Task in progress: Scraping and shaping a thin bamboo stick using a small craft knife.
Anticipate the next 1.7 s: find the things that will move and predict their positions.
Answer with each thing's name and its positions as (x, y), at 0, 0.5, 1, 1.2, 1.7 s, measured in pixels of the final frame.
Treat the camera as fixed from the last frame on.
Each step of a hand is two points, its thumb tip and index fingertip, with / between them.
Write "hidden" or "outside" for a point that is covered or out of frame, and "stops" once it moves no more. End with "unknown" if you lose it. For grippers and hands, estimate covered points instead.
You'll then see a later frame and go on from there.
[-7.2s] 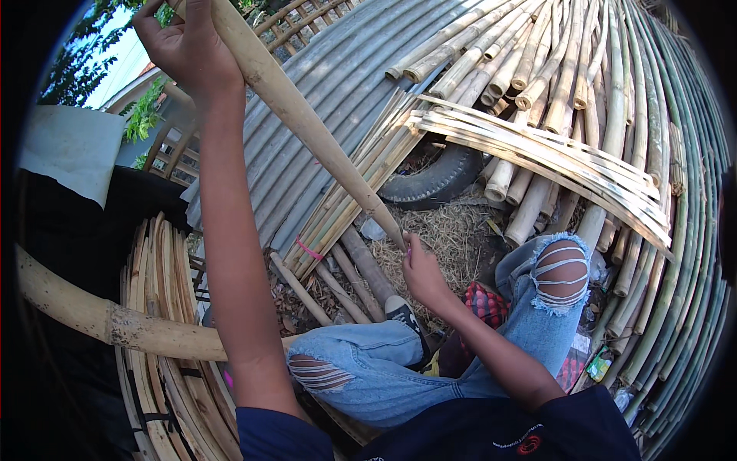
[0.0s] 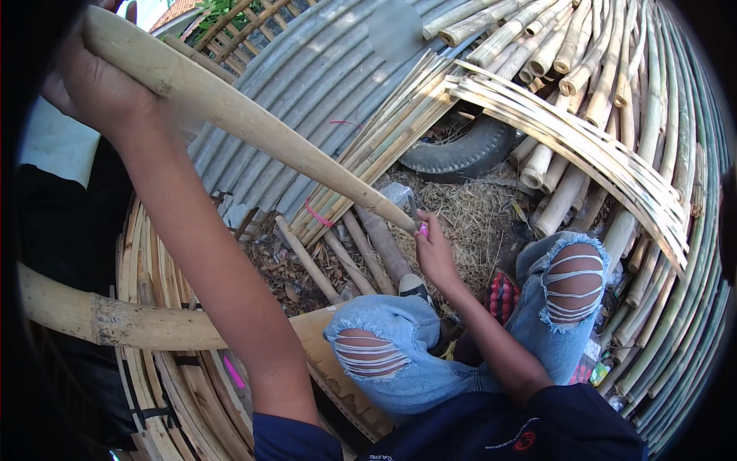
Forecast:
long split bamboo stick: (276, 138) (239, 88) (262, 28) (293, 30) (328, 17)
small craft knife with pink handle: (421, 226) (414, 212) (417, 168) (435, 198) (444, 210)
right hand: (421, 230)/(424, 211) (415, 225)/(410, 198) (419, 189)/(411, 156) (433, 200)/(430, 177) (440, 206)/(437, 183)

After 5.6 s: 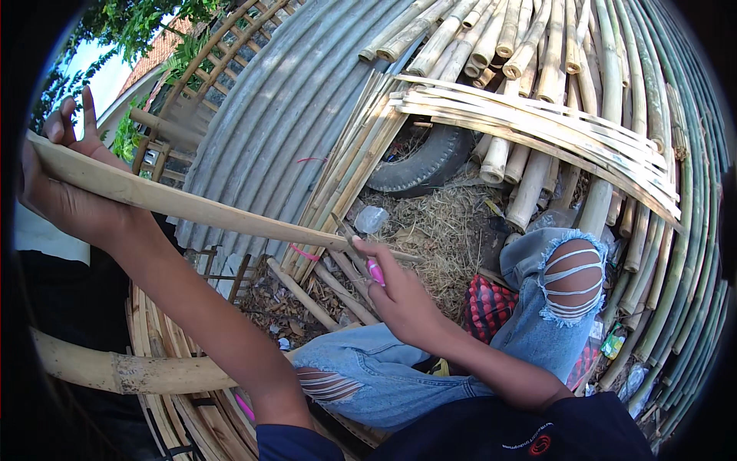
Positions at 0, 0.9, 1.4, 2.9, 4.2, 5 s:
long split bamboo stick: (236, 221) (200, 187) (174, 251) (215, 189) (218, 185) (250, 200)
small craft knife with pink handle: (371, 264) (349, 228) (351, 252) (359, 235) (356, 232) (344, 210)
right hand: (379, 283)/(371, 244) (336, 242)/(343, 205) (349, 263)/(351, 246) (358, 250)/(370, 248) (356, 249)/(372, 251) (338, 210)/(336, 193)

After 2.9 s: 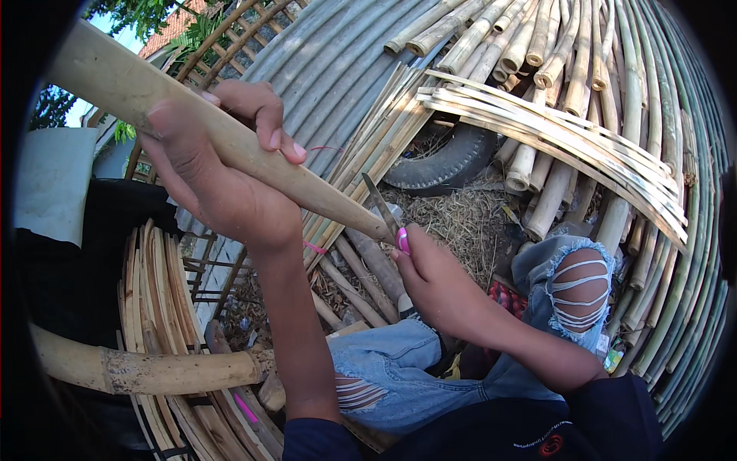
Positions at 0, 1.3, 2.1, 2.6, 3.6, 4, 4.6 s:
long split bamboo stick: (265, 164) (276, 158) (302, 185) (265, 139) (256, 138) (239, 155) (243, 164)
small craft knife with pink handle: (400, 235) (409, 232) (400, 207) (395, 218) (382, 207) (385, 217) (369, 229)
left hand: (145, 115)/(215, 108) (145, 131)/(241, 104) (210, 56)/(251, 27) (182, 85)/(213, 61) (160, 105)/(201, 91) (151, 142)/(201, 113) (142, 142)/(190, 121)
right hand: (399, 251)/(409, 249) (411, 252)/(423, 255) (396, 206)/(388, 186) (391, 221)/(381, 194) (384, 224)/(370, 183) (394, 235)/(376, 200) (382, 254)/(368, 218)

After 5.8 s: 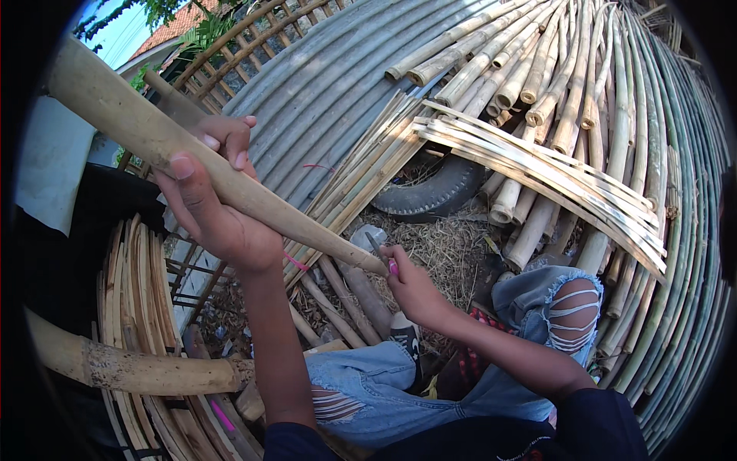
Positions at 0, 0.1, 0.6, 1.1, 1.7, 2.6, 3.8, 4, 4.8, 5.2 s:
long split bamboo stick: (253, 202) (239, 206) (248, 202) (232, 214) (231, 241) (281, 227) (298, 282) (310, 277) (310, 271) (292, 282)
small craft knife with pink handle: (389, 265) (372, 262) (392, 269) (393, 277) (377, 283) (400, 283) (394, 302) (401, 301) (396, 299) (380, 292)
left hand: (173, 164)/(207, 150) (167, 172)/(200, 157) (170, 167)/(202, 156) (160, 184)/(193, 159) (133, 219)/(165, 195) (146, 167)/(170, 155) (103, 263)/(136, 244) (106, 251)/(133, 236) (110, 232)/(138, 211) (223, 296)/(225, 237)
right hand: (384, 267)/(381, 244) (373, 273)/(368, 244) (391, 274)/(388, 251) (390, 286)/(386, 264) (378, 295)/(375, 272) (395, 286)/(394, 265) (388, 304)/(392, 323) (396, 306)/(399, 319) (391, 304)/(391, 309) (377, 295)/(377, 314)

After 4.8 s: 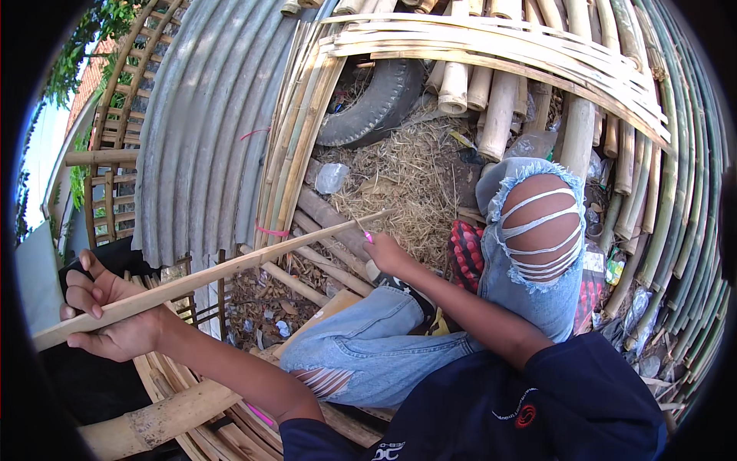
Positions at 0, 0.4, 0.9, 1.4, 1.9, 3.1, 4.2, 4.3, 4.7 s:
long split bamboo stick: (230, 267) (204, 296) (208, 322) (213, 319) (215, 317) (220, 308) (218, 297) (220, 295) (236, 286)
small craft knife with pink handle: (367, 235) (343, 238) (331, 253) (330, 254) (354, 237) (323, 251) (307, 263) (350, 232) (352, 227)
left hand: (71, 341)/(75, 313) (149, 343)/(140, 283) (213, 316)/(234, 293) (211, 323)/(230, 293) (212, 322)/(233, 290) (204, 327)/(226, 290) (187, 319)/(208, 289) (188, 320)/(212, 291) (185, 323)/(206, 290)
right hand: (362, 243)/(367, 247) (339, 242)/(350, 261) (334, 254)/(352, 281) (338, 259)/(355, 287) (358, 237)/(372, 260) (329, 258)/(347, 276) (311, 268)/(331, 287) (351, 237)/(365, 260) (338, 234)/(344, 243)

